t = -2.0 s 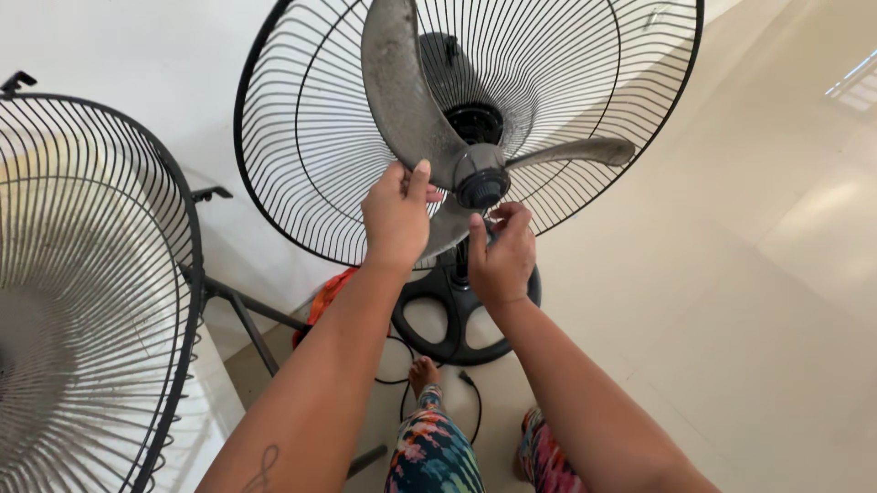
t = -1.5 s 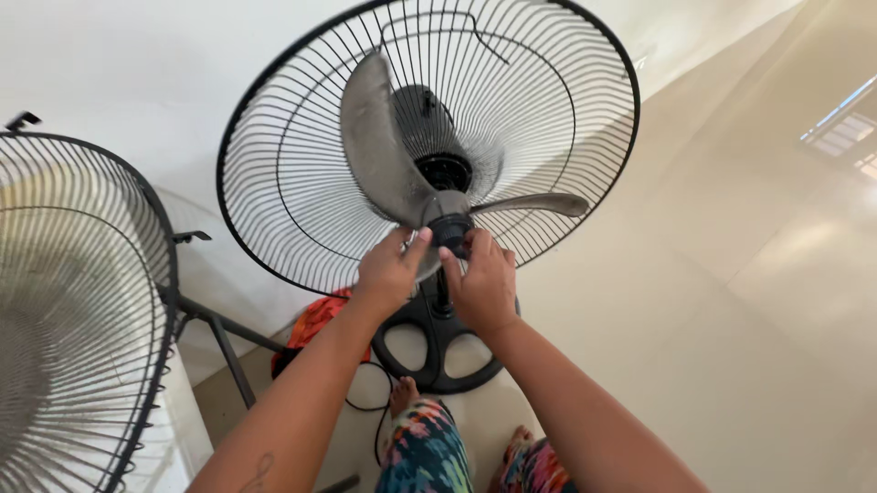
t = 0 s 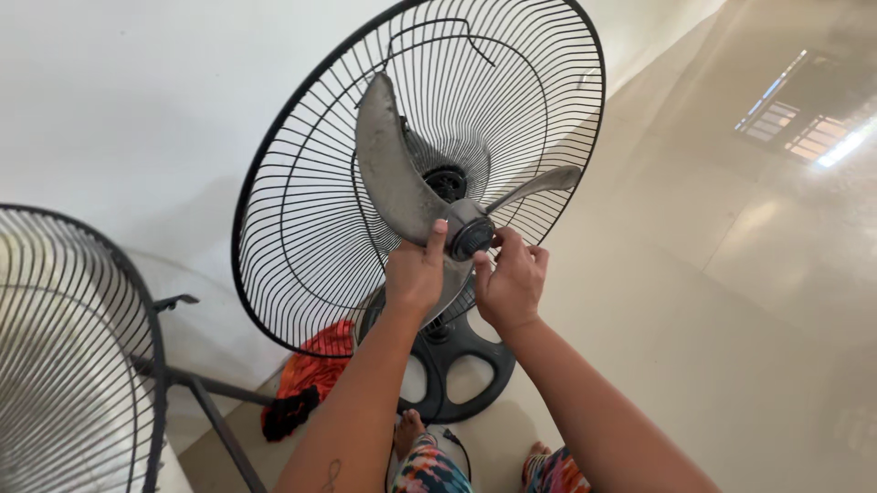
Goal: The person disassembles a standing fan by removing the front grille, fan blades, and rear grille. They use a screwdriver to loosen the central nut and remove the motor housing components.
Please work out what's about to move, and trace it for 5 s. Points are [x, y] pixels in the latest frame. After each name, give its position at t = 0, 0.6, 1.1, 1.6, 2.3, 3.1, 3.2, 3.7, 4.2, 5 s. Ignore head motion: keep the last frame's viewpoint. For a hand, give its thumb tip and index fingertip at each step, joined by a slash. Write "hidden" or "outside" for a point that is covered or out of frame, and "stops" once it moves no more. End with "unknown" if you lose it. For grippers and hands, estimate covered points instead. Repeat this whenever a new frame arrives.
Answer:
black round blade cap: [473, 238] [476, 233] [481, 222] [479, 228] [473, 226] stops
black standing fan with rear grille: [441, 185] [440, 201] [432, 204] [457, 199] [439, 203] stops
left hand: [444, 222]/[433, 251] [451, 209]/[433, 220] [457, 202]/[438, 224] [448, 197]/[441, 217] [448, 200]/[435, 219] [441, 201]/[435, 241] [441, 202]/[436, 239] [443, 203]/[437, 246] [443, 206]/[437, 254] [444, 209]/[436, 259]
right hand: [475, 250]/[493, 235] [477, 227]/[494, 235] [493, 214]/[488, 230] [468, 243]/[501, 228] [469, 244]/[496, 239] [472, 223]/[485, 246] [469, 229]/[490, 245] [472, 230]/[491, 251] [468, 230]/[488, 255] [459, 248]/[499, 247]

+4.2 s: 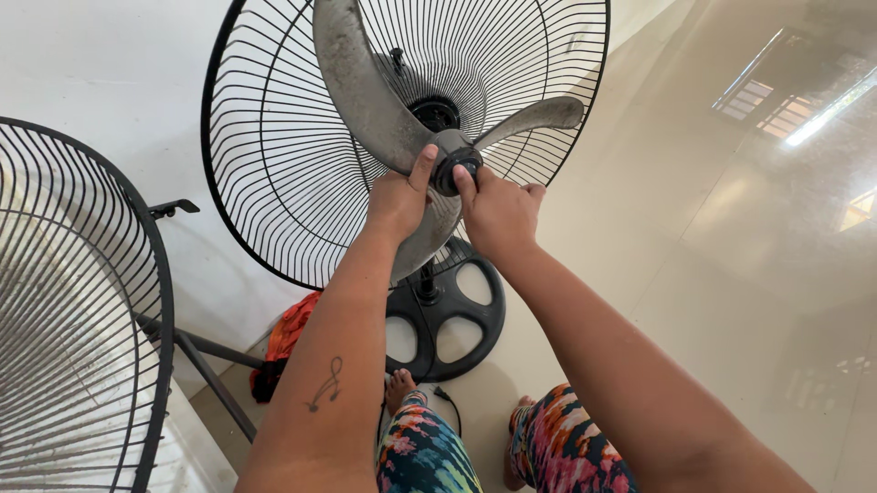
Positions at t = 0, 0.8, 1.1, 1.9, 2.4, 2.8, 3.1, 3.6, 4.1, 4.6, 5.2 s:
black round blade cap: [458, 171] [458, 171] [452, 171] [452, 175] [456, 181] [457, 208] [377, 204] [126, 423] [28, 489] stops
gray three-blade fan propeller: [449, 151] [448, 152] [445, 151] [445, 154] [448, 161] [447, 166] [448, 164] [443, 174] [438, 179] [441, 176] [440, 184]
left hand: [432, 147]/[426, 201] [432, 151]/[425, 207] [425, 150]/[424, 201] [420, 158]/[424, 203] [427, 159]/[428, 210] [420, 159]/[427, 198] [417, 164]/[427, 205] [449, 212]/[399, 182] [452, 209]/[412, 186] [448, 211]/[410, 193] [444, 219]/[420, 210]
right hand: [457, 171]/[477, 199] [448, 188]/[488, 190] [453, 173]/[477, 197] [440, 191]/[482, 183] [453, 182]/[469, 203] [480, 200]/[455, 224] [388, 228]/[377, 239] [120, 466]/[134, 346] [457, 237]/[481, 187] [451, 204]/[473, 148] [450, 200]/[471, 166]

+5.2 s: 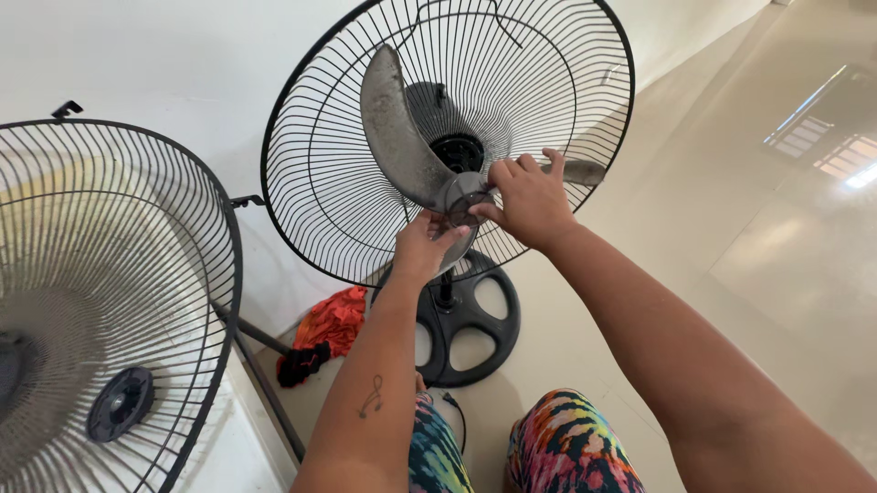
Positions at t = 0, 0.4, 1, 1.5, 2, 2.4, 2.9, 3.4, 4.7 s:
gray three-blade fan propeller: [466, 199] [467, 206] [474, 223] [502, 240] [496, 89] outside outside outside outside
left hand: [466, 231]/[447, 220] [463, 235]/[443, 228] [471, 250]/[453, 237] [500, 270]/[481, 250] [476, 230]/[381, 155] outside outside outside [416, 205]/[352, 177]
right hand: [473, 214]/[496, 185] [493, 249]/[500, 194] [493, 239]/[489, 202] [523, 255]/[515, 212] [538, 85]/[535, 17] outside outside outside/[75, 302] [530, 216]/[554, 185]

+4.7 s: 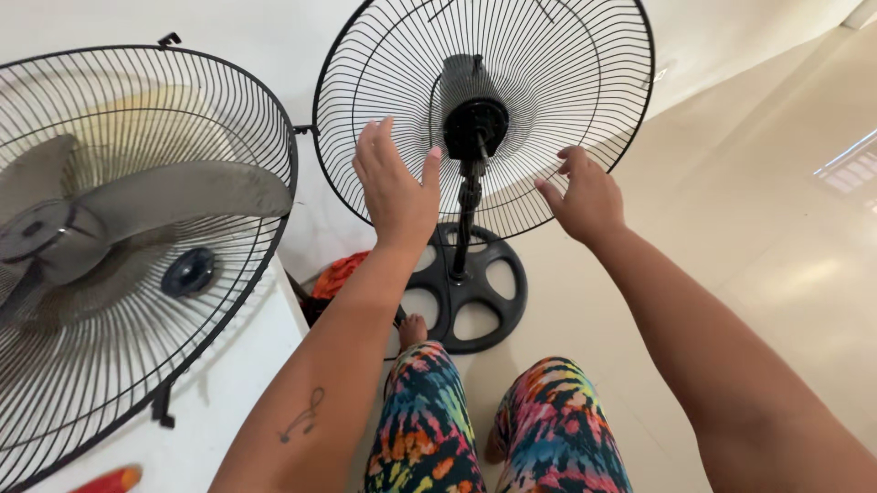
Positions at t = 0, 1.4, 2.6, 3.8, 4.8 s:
left hand: [440, 148]/[389, 114] [350, 90]/[320, 66] [334, 98]/[335, 116] [358, 109]/[322, 86] [458, 146]/[469, 119]
right hand: [538, 183]/[564, 159] [471, 140]/[511, 135] [470, 130]/[505, 130] [494, 181]/[518, 173] [483, 153]/[492, 140]

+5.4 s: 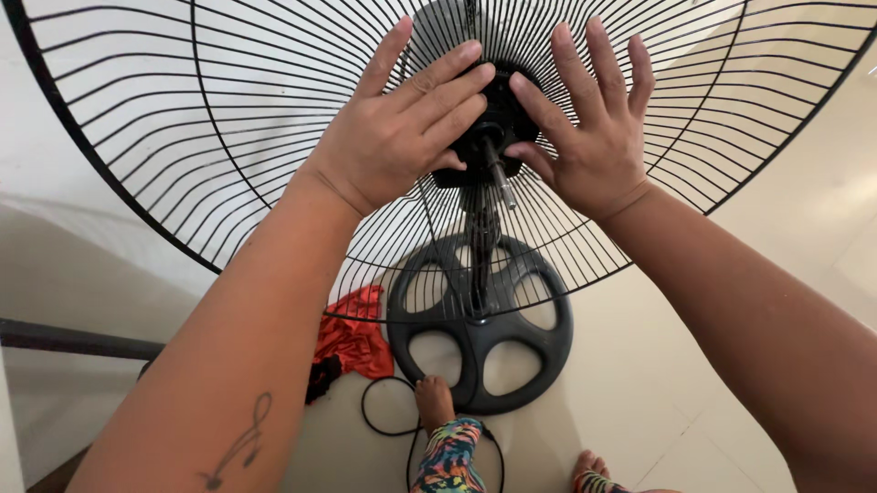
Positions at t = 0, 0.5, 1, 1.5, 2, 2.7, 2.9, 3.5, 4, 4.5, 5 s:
black standing fan with rear grille: [482, 120] [483, 132] [487, 139] [485, 139] [493, 146] [487, 148] [490, 149] [486, 146] [484, 146] [480, 154] [488, 149]
left hand: [461, 161]/[468, 105] [461, 166]/[474, 110] [460, 173]/[480, 121] [469, 169]/[478, 118] [468, 185]/[489, 124] [474, 185]/[475, 142] [477, 187]/[477, 145] [467, 187]/[477, 137] [463, 181]/[475, 129] [464, 179]/[477, 130] [469, 157]/[470, 134]
right hand: [509, 153]/[512, 82] [514, 145]/[525, 90] [513, 161]/[519, 43] [507, 155]/[460, 86] [509, 170]/[525, 111] [484, 181]/[526, 162] [474, 187]/[529, 158] [477, 178]/[517, 162] [467, 175]/[516, 179] [490, 182]/[522, 181] [490, 185]/[503, 132]

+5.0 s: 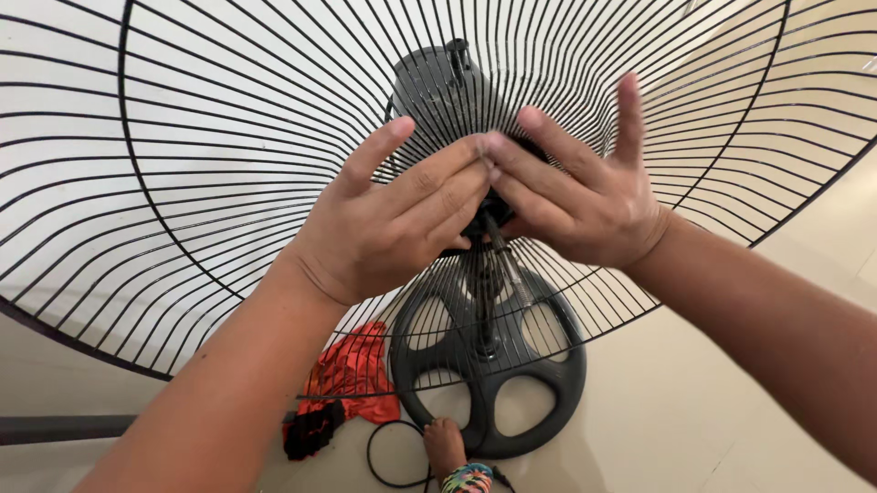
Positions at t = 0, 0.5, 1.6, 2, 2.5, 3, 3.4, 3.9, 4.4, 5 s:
black standing fan with rear grille: [486, 192] [477, 196] [484, 204] [502, 206] [493, 218] [497, 209] [497, 202] [500, 193] [502, 202] [503, 204]
left hand: [466, 205]/[466, 180] [520, 250]/[465, 198] [501, 241]/[457, 231] [509, 236]/[473, 213] [465, 248]/[507, 204] [493, 252]/[468, 237] [469, 240]/[492, 197] [487, 240]/[477, 204] [492, 255]/[477, 234] [478, 254]/[450, 207]
right hand: [490, 229]/[502, 173] [523, 202]/[546, 181] [538, 183]/[527, 165] [530, 285]/[525, 246] [527, 271]/[518, 225] [548, 237]/[551, 182] [549, 231]/[538, 209] [575, 193]/[554, 163] [630, 185]/[577, 204] [683, 171]/[597, 192]

